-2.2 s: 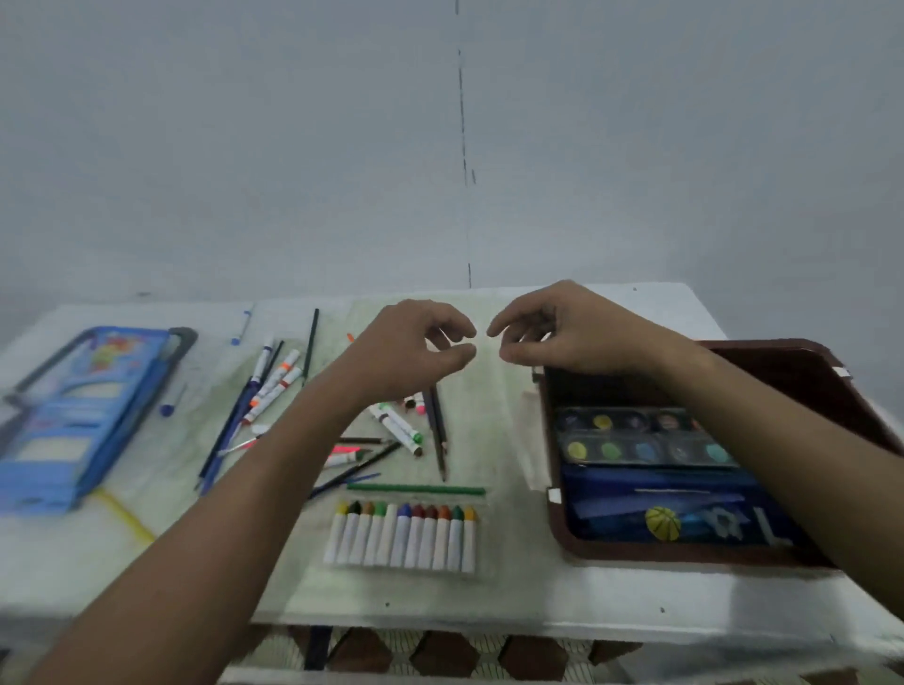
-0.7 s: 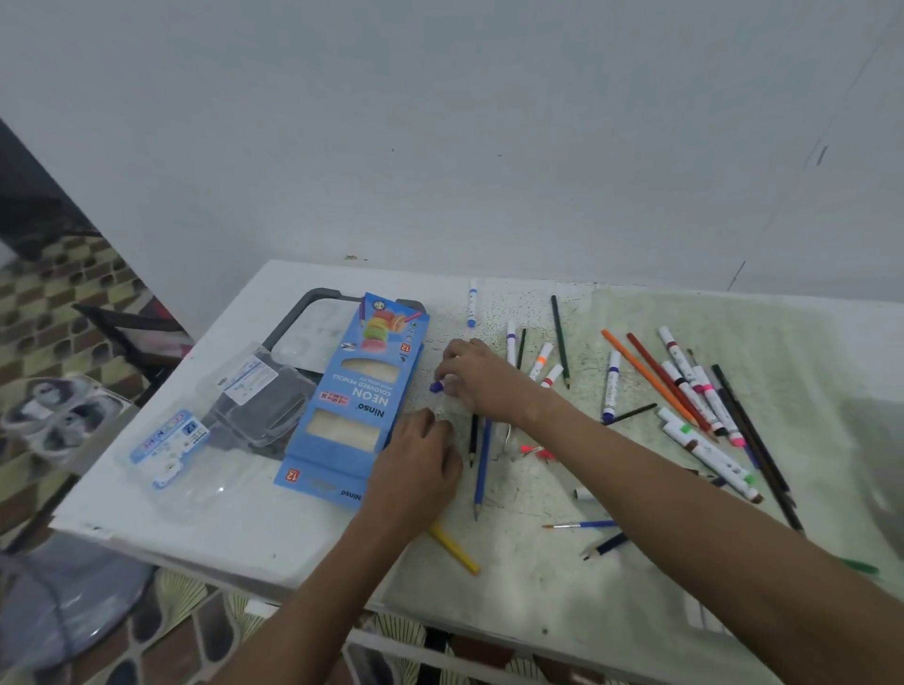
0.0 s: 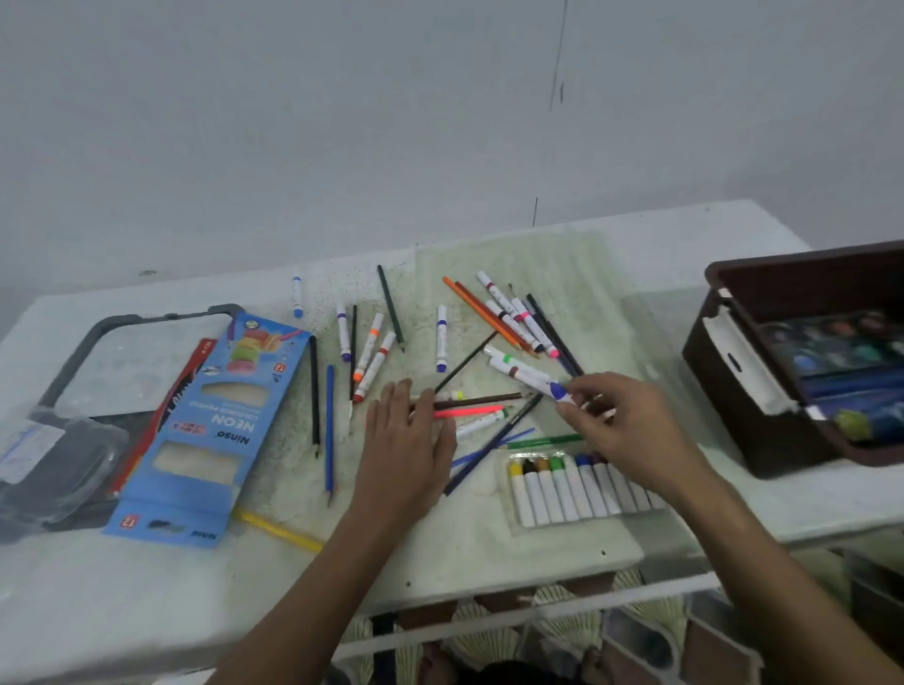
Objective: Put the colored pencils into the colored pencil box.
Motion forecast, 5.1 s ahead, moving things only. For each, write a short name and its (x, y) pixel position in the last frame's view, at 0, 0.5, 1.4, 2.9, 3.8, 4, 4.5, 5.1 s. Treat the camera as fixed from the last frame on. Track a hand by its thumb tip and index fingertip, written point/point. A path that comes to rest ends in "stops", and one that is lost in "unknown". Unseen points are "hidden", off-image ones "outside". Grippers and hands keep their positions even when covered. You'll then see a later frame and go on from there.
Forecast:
white crayon with blue tip: (542, 384) (696, 459) (669, 464) (656, 461) (627, 457) stops
light blue neon colored pencil box: (212, 428) (212, 428) (212, 428) (212, 428) (224, 419) (226, 412) (330, 356) (375, 376)
left hand: (445, 421)/(428, 400) (506, 423)/(487, 399) (479, 418)/(460, 393) (471, 416)/(455, 386) (276, 439)/(250, 411) (256, 443)/(193, 434) (358, 402)/(295, 372) (323, 387)/(294, 371)
right hand: (556, 405)/(556, 393) (673, 460)/(672, 452) (656, 462)/(645, 438) (621, 448)/(614, 425) (439, 501)/(442, 429) (431, 492)/(438, 428) (431, 487)/(438, 425) (432, 488)/(442, 417)

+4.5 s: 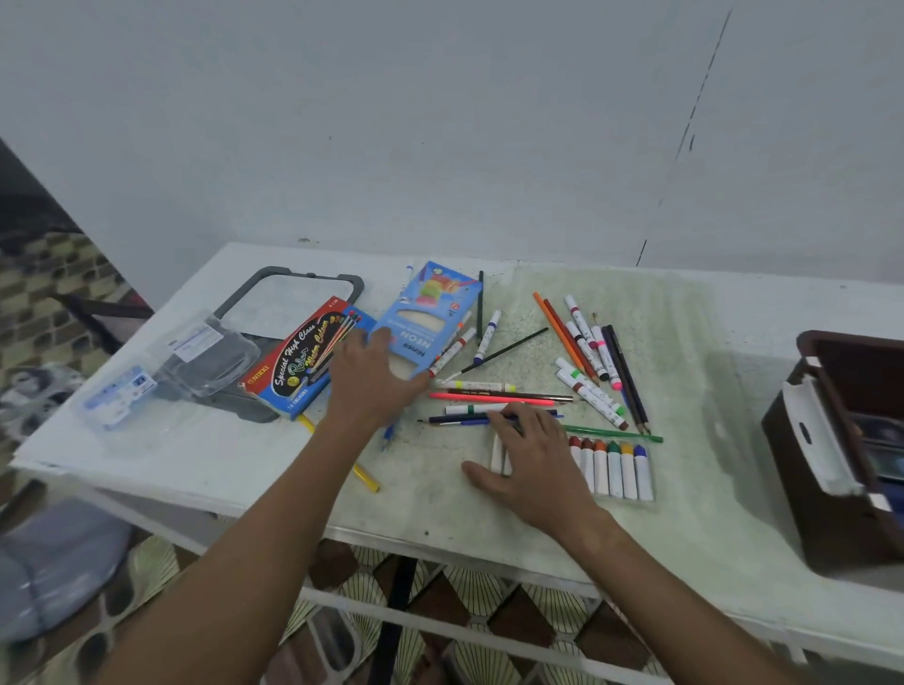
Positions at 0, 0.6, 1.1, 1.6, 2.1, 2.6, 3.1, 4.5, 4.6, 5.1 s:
clear tray of crayons: (582, 468) (582, 468) (582, 468) (582, 468) (568, 466) (555, 464) (544, 469) (487, 440) (484, 442) (491, 468)
light blue neon colored pencil box: (417, 328) (449, 355) (441, 351) stops
red and blue water colour box: (304, 357) (304, 357) (312, 345) (473, 348) (629, 456) (649, 463) (660, 476) (613, 462) (610, 464) (587, 485)
left hand: (428, 372)/(387, 336) (405, 354)/(386, 337) (337, 378)/(309, 341) (460, 397)/(453, 341) (584, 495)/(618, 416) (553, 498)/(550, 393) (527, 500)/(536, 426) (479, 477)/(487, 403) (475, 479)/(487, 404) (506, 509)/(520, 407)
right hand: (467, 459)/(489, 414) (468, 460)/(495, 408) (466, 460)/(494, 412) (519, 450)/(555, 376) (605, 507)/(643, 405) (646, 520)/(679, 425) (666, 539)/(679, 433) (622, 514)/(626, 416) (620, 514)/(622, 416) (602, 531)/(605, 430)

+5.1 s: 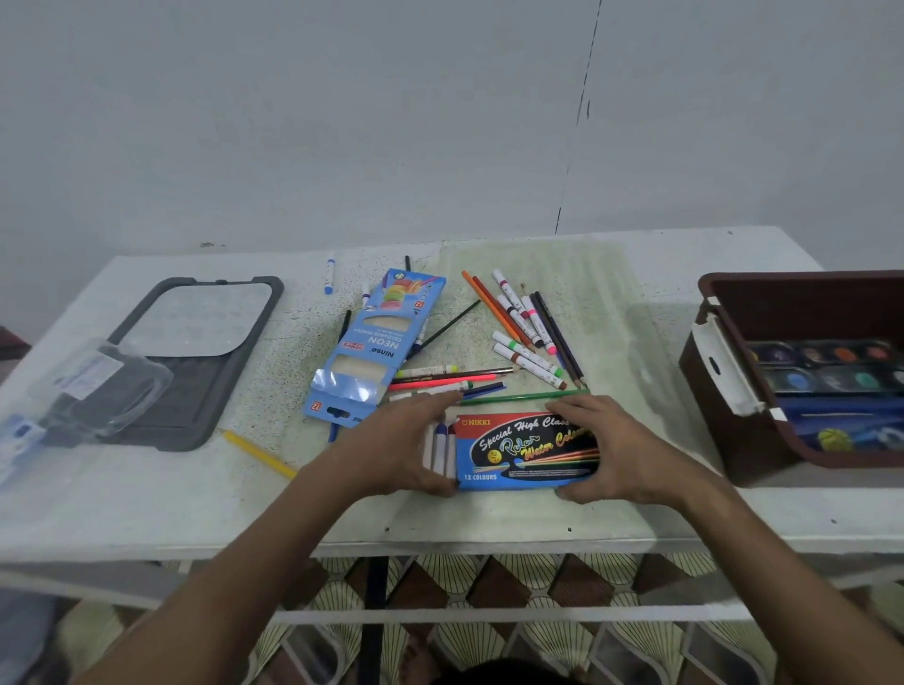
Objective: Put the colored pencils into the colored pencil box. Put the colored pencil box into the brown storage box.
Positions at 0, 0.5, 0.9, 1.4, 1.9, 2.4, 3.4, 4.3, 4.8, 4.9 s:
clear tray of crayons: (441, 451) (423, 450) (429, 442) hidden hidden hidden hidden hidden hidden hidden
red and blue water colour box: (534, 449) (548, 446) (550, 441) (528, 440) (565, 382) outside (875, 356) (808, 352) stops
left hand: (463, 488)/(463, 386) (409, 485)/(390, 414) (424, 480)/(392, 409) (470, 489)/(449, 403) (482, 442)/(472, 343) (833, 381)/(785, 318) (778, 387)/(729, 338) (540, 282)/(531, 265) (341, 373)/(308, 345) (341, 373)/(311, 366)
right hand: (555, 489)/(546, 394) (593, 492)/(602, 419) (592, 491)/(601, 430) (577, 489)/(589, 415) (618, 451)/(639, 333) outside outside/(889, 346) (571, 272)/(561, 254) (399, 364)/(391, 331) (397, 367)/(391, 332)

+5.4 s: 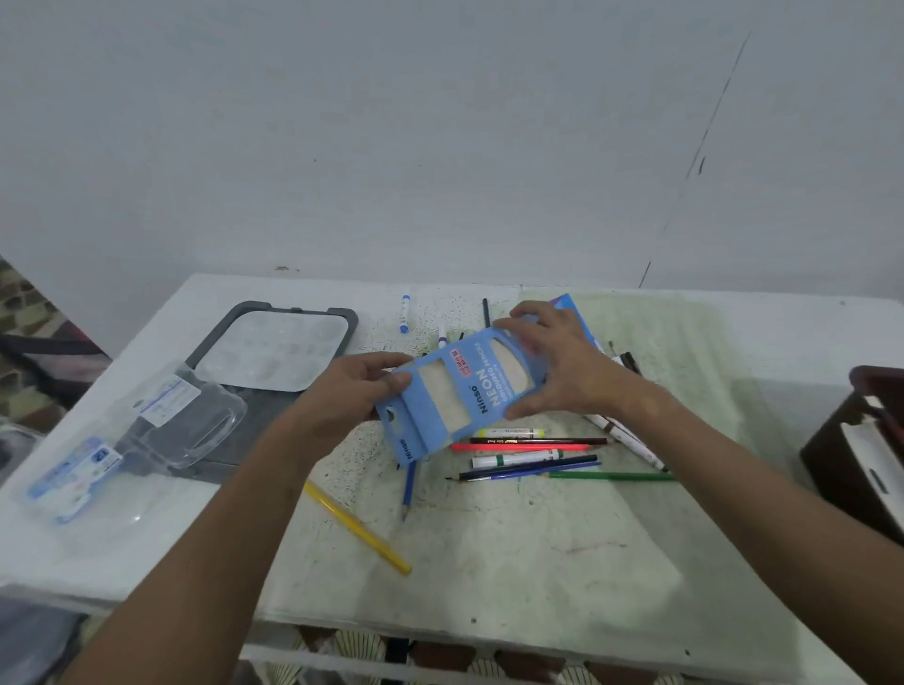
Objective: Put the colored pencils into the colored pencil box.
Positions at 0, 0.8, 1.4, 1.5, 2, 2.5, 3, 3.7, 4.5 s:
light blue neon colored pencil box: (487, 379) (621, 509) (627, 555) (628, 549) (630, 543) (616, 543) (630, 547) stops
dark navy pencil: (523, 468) (523, 468) (523, 468) (523, 468) (523, 468) (525, 464) (532, 459) (508, 367) (499, 307)
dark green pencil: (486, 314) (486, 314) (486, 314) (486, 314) (486, 314) (486, 314) (486, 314) (486, 314) (490, 342)
bright green pencil: (610, 476) (610, 476) (610, 476) (610, 476) (610, 476) (610, 476) (592, 477) (591, 485) (599, 359)
left hand: (408, 375)/(416, 360) (517, 469)/(523, 448) (515, 529)/(511, 503) (519, 517)/(516, 493) (535, 499)/(530, 484) (475, 472)/(475, 457) (478, 463)/(483, 450) (486, 406)/(479, 395) (489, 352)/(483, 361)
right hand: (503, 421)/(496, 325) (671, 576)/(652, 461) (669, 626)/(651, 508) (663, 616)/(647, 499) (662, 617)/(646, 490) (610, 580)/(605, 491) (635, 476)/(630, 486) (641, 480)/(628, 485) (618, 374)/(621, 370)

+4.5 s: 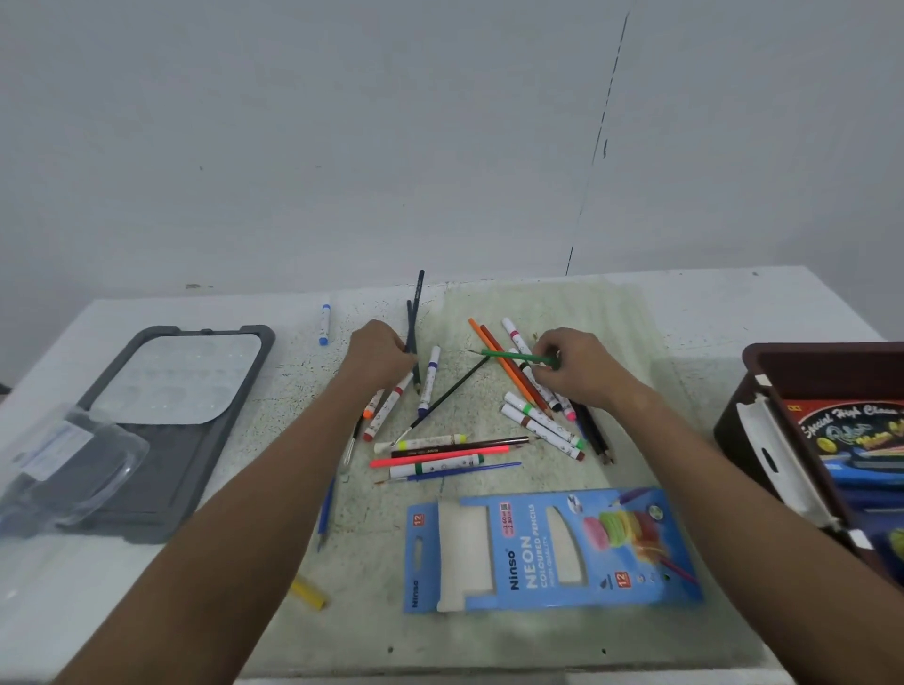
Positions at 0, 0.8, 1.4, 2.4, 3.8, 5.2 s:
dark navy pencil: (415, 311) (429, 318) (486, 401) (474, 547) (414, 538) (475, 598)
dark green pencil: (414, 346) (435, 327) (467, 404) (464, 525) (403, 515) (474, 586)
bright green pencil: (517, 356) (498, 380) (570, 390) (540, 508) (524, 517) (520, 523)
orange pencil: (501, 360) (475, 360) (551, 406) hidden (529, 495) (529, 500)
left hand: (407, 358)/(400, 369) (413, 364)/(408, 378) (413, 454)/(418, 446) (393, 550)/(396, 535) (325, 523)/(339, 510) (450, 590)/(467, 549)
right hand: (536, 370)/(538, 365) (509, 386)/(515, 391) (562, 419)/(559, 413) (551, 507)/(553, 515) (557, 508)/(554, 514) (554, 514)/(546, 518)

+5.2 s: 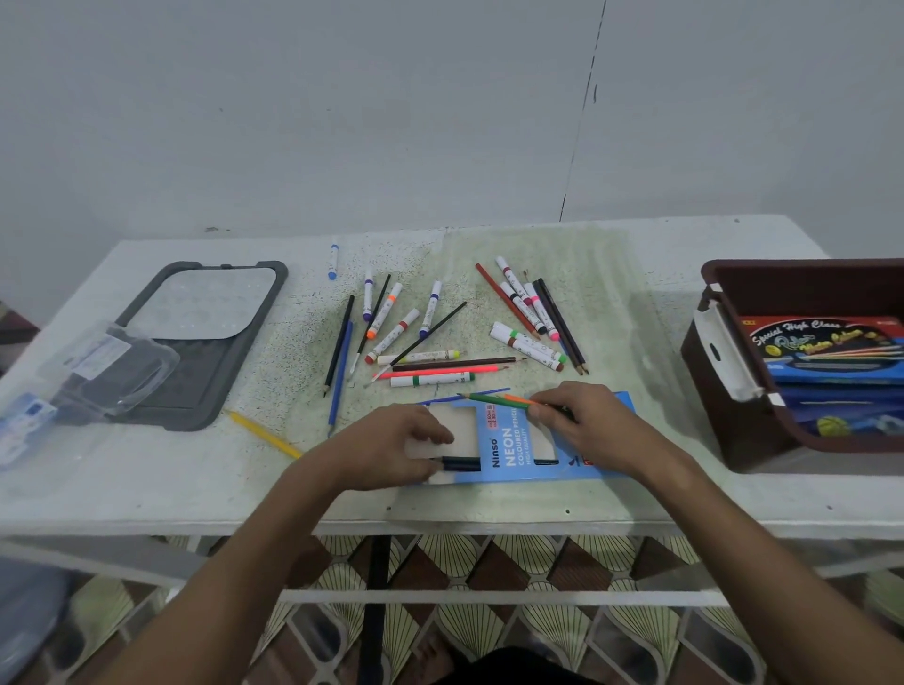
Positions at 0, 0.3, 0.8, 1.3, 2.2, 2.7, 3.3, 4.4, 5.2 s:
bright green pencil: (500, 403) (502, 403) (497, 416) (492, 424) (419, 448) (457, 457) (467, 469) (452, 463) (452, 463)
orange pencil: (511, 398) (513, 399) (512, 409) (499, 417) (419, 441) (457, 450) (468, 462) (452, 456) (452, 456)
yellow pencil: (266, 435) (266, 435) (266, 435) (266, 435) (266, 435) (266, 435) (266, 435) (263, 443) (274, 319)
bright blue pencil: (340, 376) (340, 376) (340, 376) (340, 376) (340, 376) (340, 376) (340, 376) (332, 380) (333, 304)
left hand: (441, 463)/(456, 436) (437, 468)/(456, 463) (485, 417)/(493, 403) (456, 420)/(467, 407) (351, 452)/(359, 456) (433, 449)/(436, 441) (463, 453)/(468, 451) (252, 432)/(267, 424) (287, 354)/(288, 350)
right hand: (531, 405)/(526, 414) (530, 406)/(524, 413) (498, 413)/(492, 387) (518, 419)/(509, 399) (505, 465)/(506, 401) (504, 465)/(506, 399) (503, 464)/(504, 398) (345, 388)/(330, 381) (360, 317)/(354, 309)

